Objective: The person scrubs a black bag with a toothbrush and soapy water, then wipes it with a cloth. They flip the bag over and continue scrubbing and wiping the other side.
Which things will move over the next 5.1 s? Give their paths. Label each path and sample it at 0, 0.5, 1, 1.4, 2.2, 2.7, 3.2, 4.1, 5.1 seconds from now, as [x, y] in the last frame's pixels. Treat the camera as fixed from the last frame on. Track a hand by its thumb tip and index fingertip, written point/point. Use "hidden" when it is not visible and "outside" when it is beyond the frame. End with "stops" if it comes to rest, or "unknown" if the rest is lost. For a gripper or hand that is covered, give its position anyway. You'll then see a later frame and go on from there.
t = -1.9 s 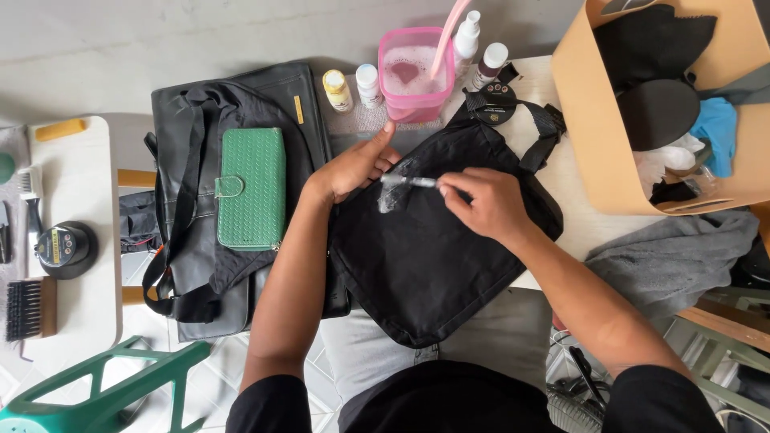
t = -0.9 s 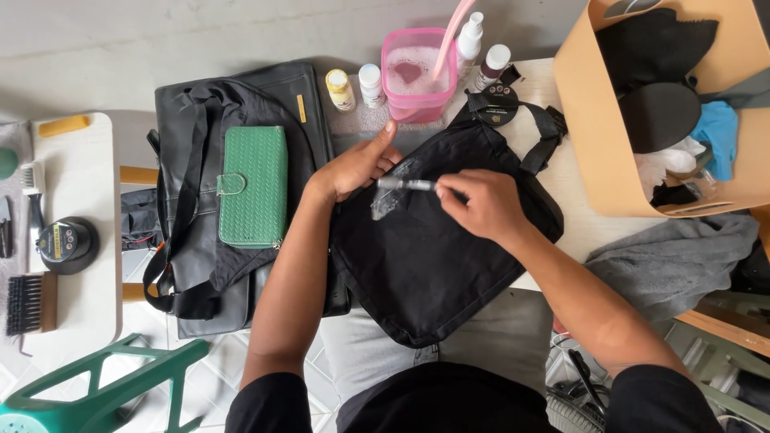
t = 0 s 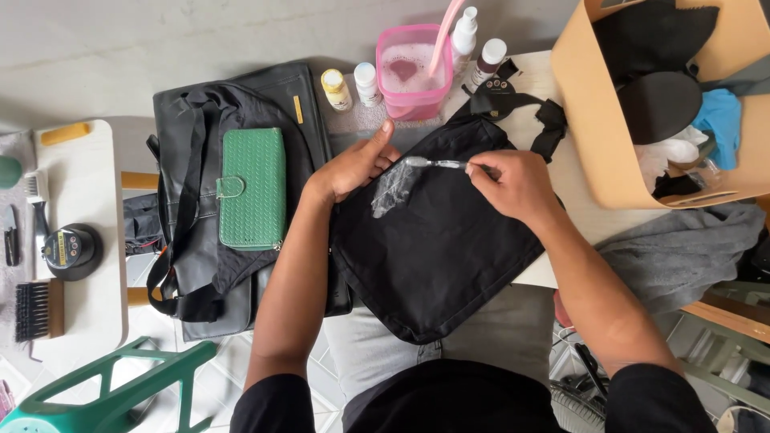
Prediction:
clear toothbrush with white bristles: [449, 164] [450, 174] [452, 176] [449, 177] [452, 163] [430, 67] [459, 104] [446, 160] [451, 165]
left hand: [386, 119]/[400, 160] [393, 130]/[400, 159] [391, 162]/[405, 165] [390, 162]/[405, 166] [390, 162]/[404, 166] [386, 176]/[403, 185] [399, 160]/[407, 160] [397, 160]/[398, 162] [393, 159]/[396, 162]
right hand: [468, 176]/[462, 175] [474, 174]/[470, 175] [480, 170]/[471, 168] [476, 173]/[468, 174] [474, 171]/[469, 175] [452, 72]/[434, 66] [494, 115]/[478, 111] [466, 165]/[460, 167] [474, 152]/[468, 155]

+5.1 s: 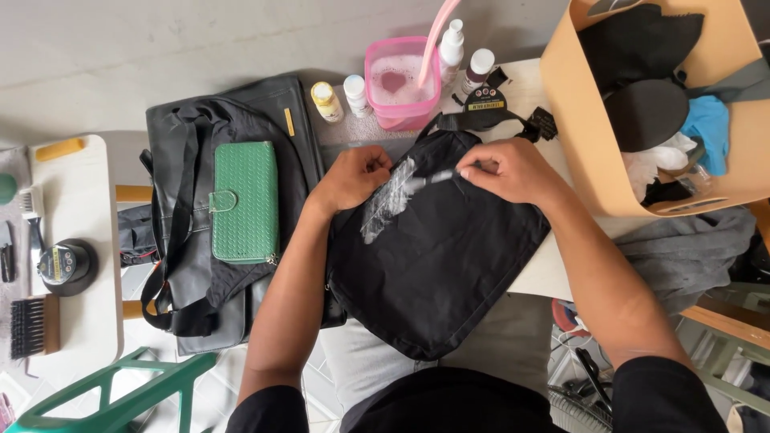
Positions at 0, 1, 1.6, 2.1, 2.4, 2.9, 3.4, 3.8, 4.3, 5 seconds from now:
black fabric bag: [434, 244] [435, 243] [435, 242] [436, 243] [435, 241] [433, 244] [414, 233] stops
clear toothbrush with white bristles: [443, 176] [451, 168] [449, 155] [459, 165] [466, 99] [443, 67] [461, 157] [455, 151] stops
left hand: [387, 169]/[390, 172] [387, 167]/[388, 171] [386, 167]/[388, 170] [388, 168]/[389, 171] [386, 169]/[389, 171] [394, 166]/[398, 166] [369, 165]/[376, 153] [364, 167]/[364, 158] [366, 167]/[369, 155] [372, 169]/[391, 143]
right hand: [465, 162]/[459, 165] [473, 156]/[467, 161] [469, 155]/[465, 160] [480, 155]/[478, 161] [490, 106]/[490, 105] [475, 78]/[458, 82] [487, 152]/[478, 158] [480, 154]/[472, 161] stops

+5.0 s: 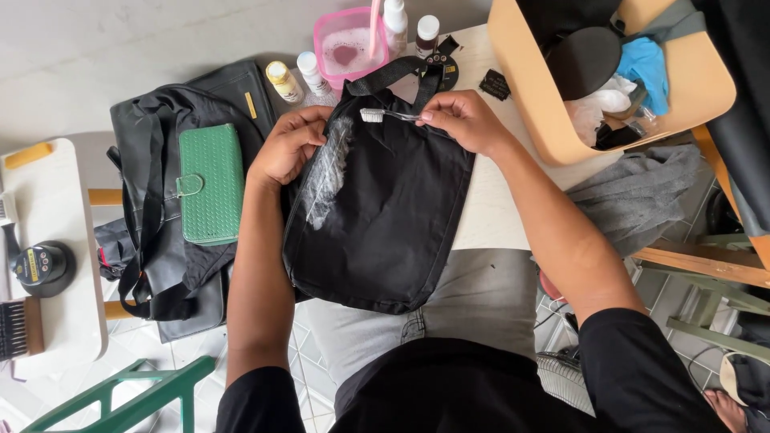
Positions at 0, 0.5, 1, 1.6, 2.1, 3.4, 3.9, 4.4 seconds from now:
clear toothbrush with white bristles: [403, 117] [402, 115] [402, 111] [396, 120] [390, 115] [396, 114] [404, 113] [393, 132]
left hand: [326, 140]/[343, 114] [322, 137]/[343, 114] [324, 137]/[342, 114] [327, 133]/[344, 109] [344, 123]/[359, 111] [343, 129]/[359, 118] stops
right hand: [424, 116]/[421, 122] [422, 114]/[419, 125] [421, 110]/[418, 123] [414, 121]/[413, 122] [409, 121]/[404, 120] [417, 119]/[414, 119] [420, 119]/[419, 123] [413, 121]/[417, 126]

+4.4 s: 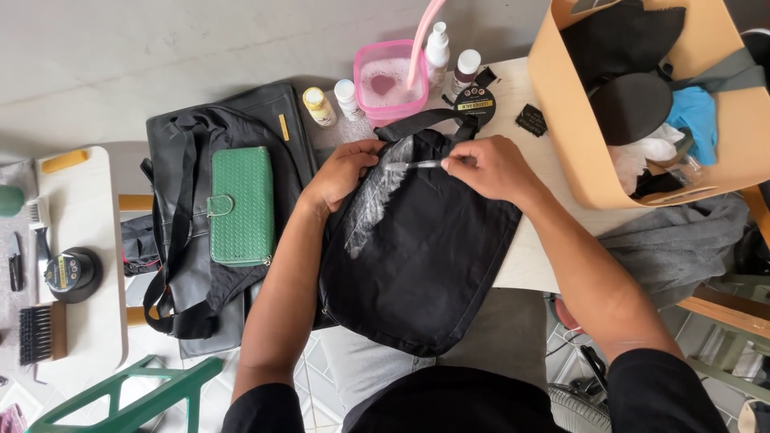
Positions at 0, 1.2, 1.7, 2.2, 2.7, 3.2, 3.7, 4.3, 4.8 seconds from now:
clear toothbrush with white bristles: [427, 164] [443, 155] [408, 205] [399, 207] [384, 220] [383, 211] [405, 216] [423, 194] [428, 192]
left hand: [381, 160]/[398, 149] [383, 160]/[401, 149] [380, 157]/[394, 147] [370, 134]/[391, 148] [374, 156]/[387, 148] stops
right hand: [449, 154]/[451, 158] [460, 156]/[467, 165] [429, 191]/[445, 199] [418, 194]/[429, 204] [402, 217]/[420, 220] [396, 217]/[419, 226] [422, 204]/[441, 212] [443, 183]/[456, 192] [443, 178]/[460, 187]

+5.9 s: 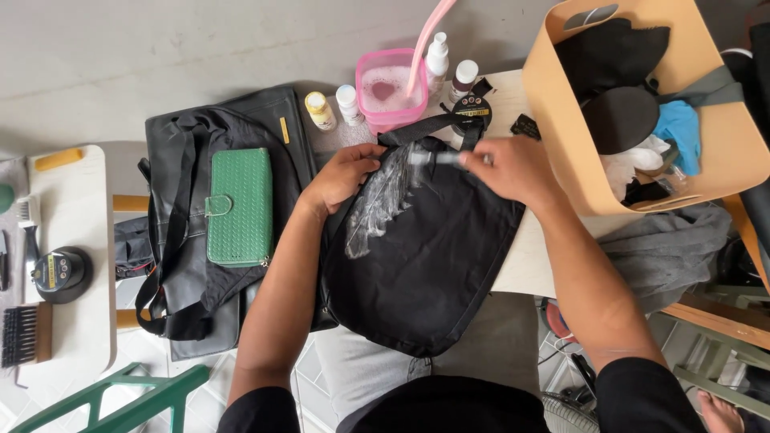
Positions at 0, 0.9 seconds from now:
clear toothbrush with white bristles: [449, 158] [426, 161]
right hand: [465, 155]/[481, 167] [449, 164]/[457, 172]

